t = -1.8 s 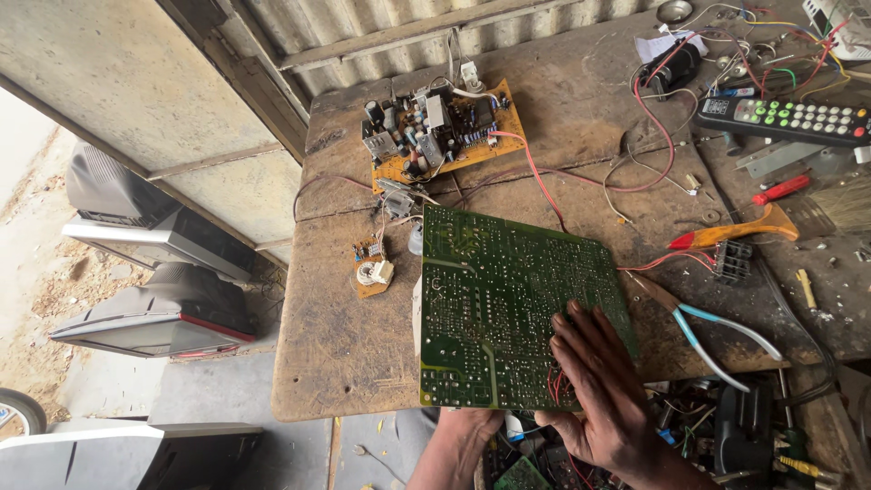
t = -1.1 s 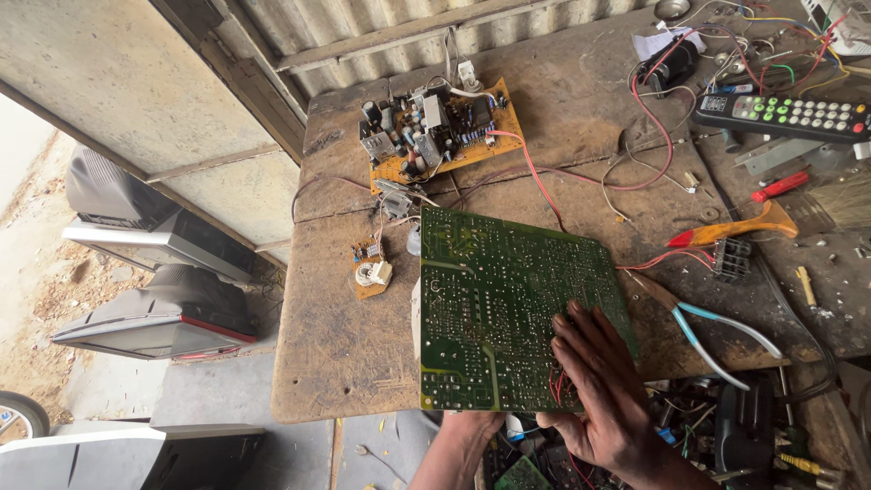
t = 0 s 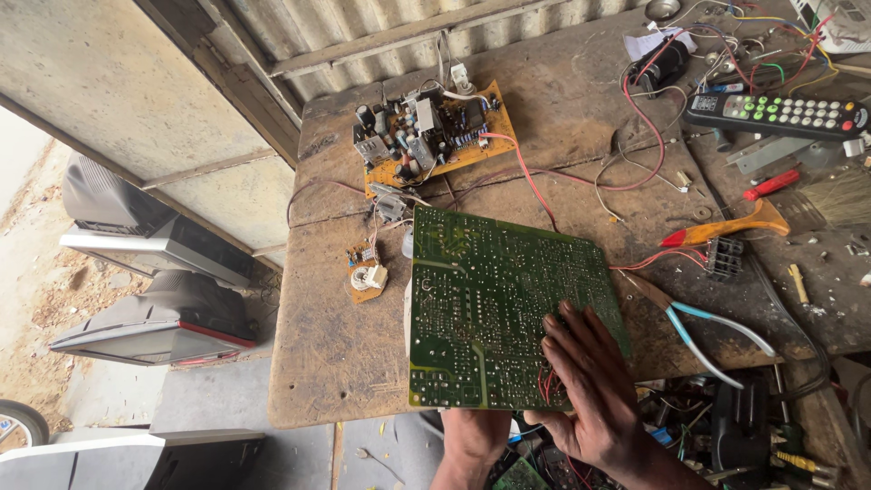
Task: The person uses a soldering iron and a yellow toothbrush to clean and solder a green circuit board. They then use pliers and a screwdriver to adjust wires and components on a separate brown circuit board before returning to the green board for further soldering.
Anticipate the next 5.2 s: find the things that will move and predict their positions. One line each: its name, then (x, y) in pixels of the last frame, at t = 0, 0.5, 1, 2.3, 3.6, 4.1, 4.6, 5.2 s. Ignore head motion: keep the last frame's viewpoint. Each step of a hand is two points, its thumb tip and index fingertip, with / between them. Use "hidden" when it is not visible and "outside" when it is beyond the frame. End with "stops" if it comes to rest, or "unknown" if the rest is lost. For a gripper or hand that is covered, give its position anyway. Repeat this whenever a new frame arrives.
green circuit board: (510, 310) (508, 310) (507, 310) (525, 273) (607, 211) (613, 204) (602, 214) (604, 214)
left hand: (468, 367)/(492, 343) (512, 388)/(499, 368) (468, 381)/(489, 358) (528, 351)/(550, 310) (579, 297)/(555, 302) (565, 299)/(552, 310) (570, 302)/(557, 299) (572, 308)/(558, 308)
right hand: (525, 417)/(548, 337) (521, 416)/(547, 337) (519, 416)/(545, 336) (647, 345)/(626, 311) (770, 293)/(719, 262) (761, 299)/(703, 299) (752, 305)/(693, 283) (760, 310)/(700, 330)

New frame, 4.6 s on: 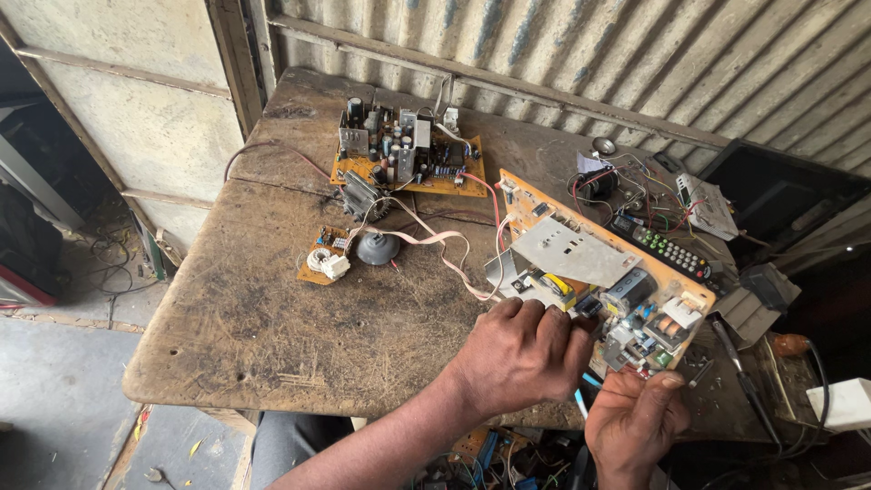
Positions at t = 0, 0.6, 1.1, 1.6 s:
green circuit board: (602, 275) (597, 276) (582, 272) (576, 278)
left hand: (569, 336)/(562, 330) (566, 343)/(558, 338) (573, 330)/(566, 302) (553, 343)/(526, 321)
right hand: (680, 378)/(636, 352) (674, 386)/(625, 393) (655, 373)/(613, 391) (646, 389)/(604, 381)

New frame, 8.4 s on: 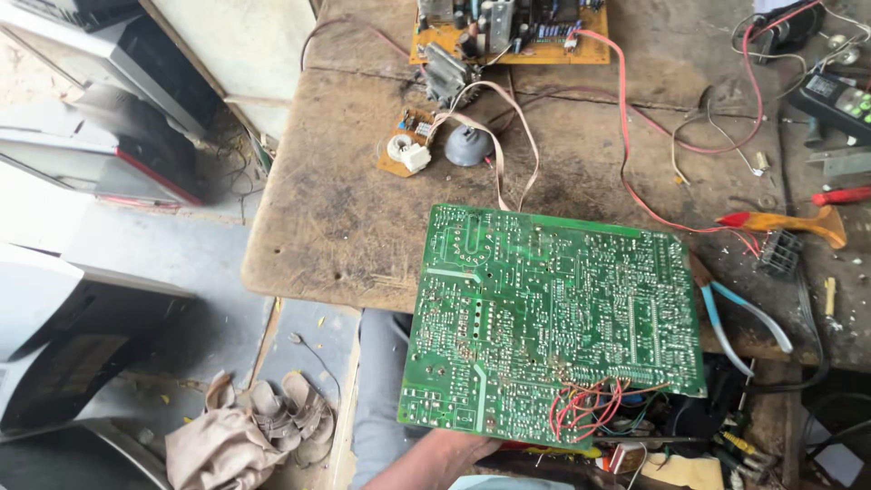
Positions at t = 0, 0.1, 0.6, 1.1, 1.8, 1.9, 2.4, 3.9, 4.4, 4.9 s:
soldering iron: hidden hidden hidden (771, 333) (694, 327) (693, 325) (688, 309) (688, 311) (690, 319) (725, 333)

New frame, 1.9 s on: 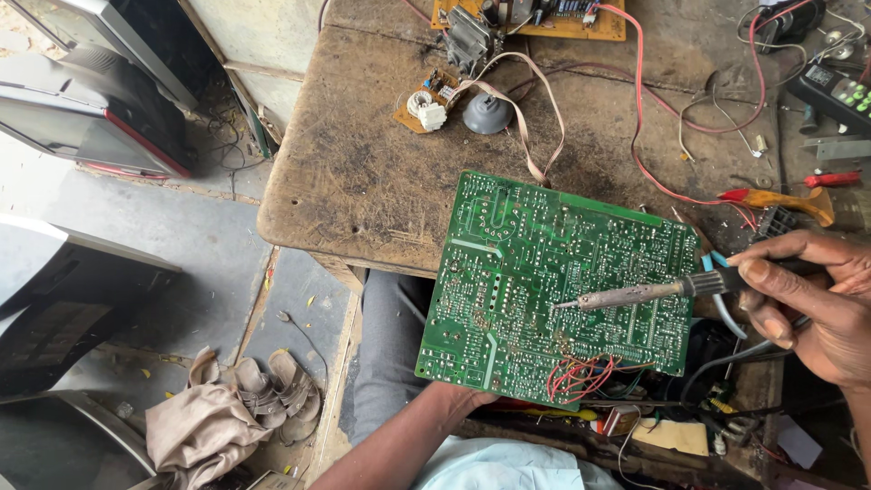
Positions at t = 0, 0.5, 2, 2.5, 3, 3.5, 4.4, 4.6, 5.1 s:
soldering iron: (691, 284) (686, 270) (686, 272) (687, 280) (717, 295) (707, 316) (698, 326) (693, 339) (694, 356)
left hand: (508, 316)/(528, 302) (499, 309)/(527, 304) (491, 304)/(520, 301) (488, 305)/(520, 303) (490, 307)/(521, 305) (488, 307)/(520, 306) (486, 307)/(517, 306) (478, 310)/(507, 304) (477, 313)/(507, 305)
right hand: (762, 271)/(743, 265) (747, 249)/(722, 244) (737, 259)/(718, 248) (747, 267)/(729, 256) (784, 285)/(763, 279) (780, 312)/(759, 300) (756, 330)/(742, 314) (746, 354)/(734, 332) (743, 376)/(738, 356)

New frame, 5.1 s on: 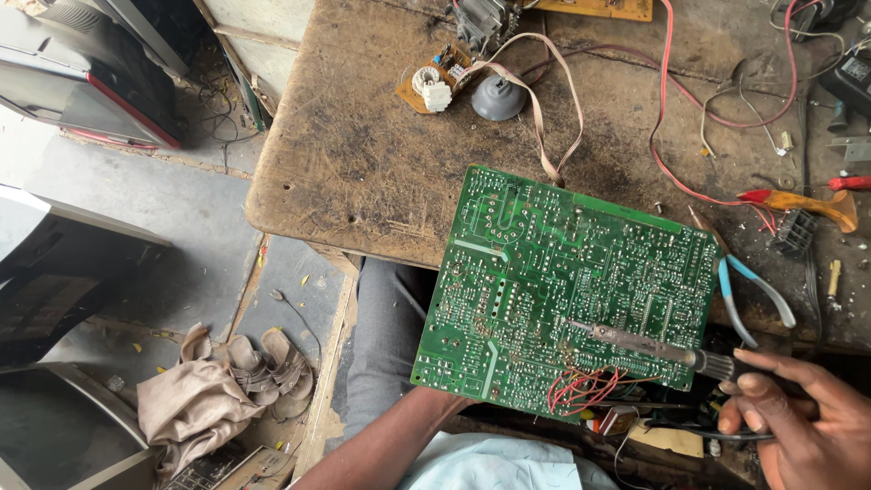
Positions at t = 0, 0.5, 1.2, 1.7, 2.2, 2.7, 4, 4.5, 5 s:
left hand: (478, 305)/(509, 298) (488, 304)/(523, 305) (486, 302)/(522, 303) (478, 304)/(521, 299) (480, 305)/(521, 302) (477, 310)/(514, 303) (478, 314)/(505, 303) (481, 312)/(511, 303) (496, 323)/(526, 316)
right hand: (751, 384)/(747, 363) (751, 391)/(750, 364) (749, 389)/(749, 366) (746, 390)/(748, 370) (763, 399)/(747, 375) (761, 406)/(744, 378) (762, 383)/(758, 364) (763, 381)/(754, 362) (763, 390)/(756, 369)

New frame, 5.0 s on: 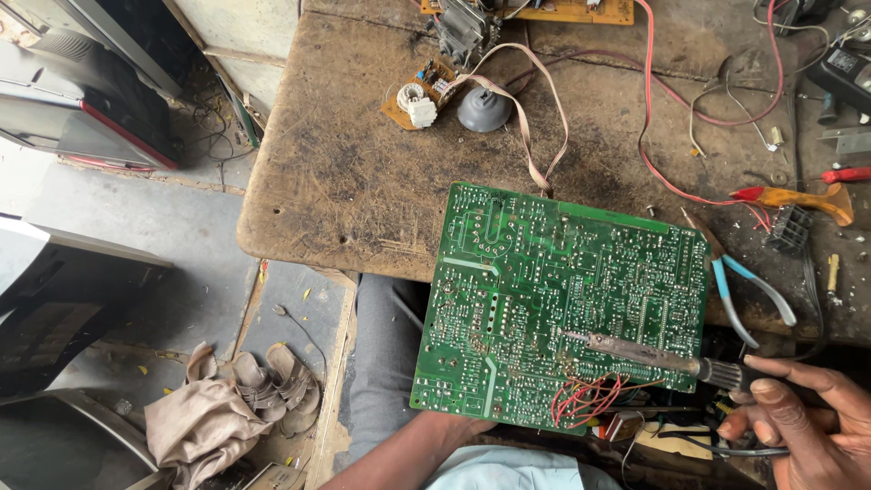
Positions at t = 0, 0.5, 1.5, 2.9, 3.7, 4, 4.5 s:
left hand: (494, 331)/(523, 322) (483, 324)/(516, 319) (408, 290)/(510, 285) (407, 289)/(511, 283) (415, 284)/(513, 276) stops
right hand: (765, 389)/(758, 368) (758, 392)/(747, 372) (755, 380)/(743, 362) (765, 374)/(747, 358) (755, 374)/(744, 358) (755, 377)/(743, 359) (793, 380)/(771, 368)

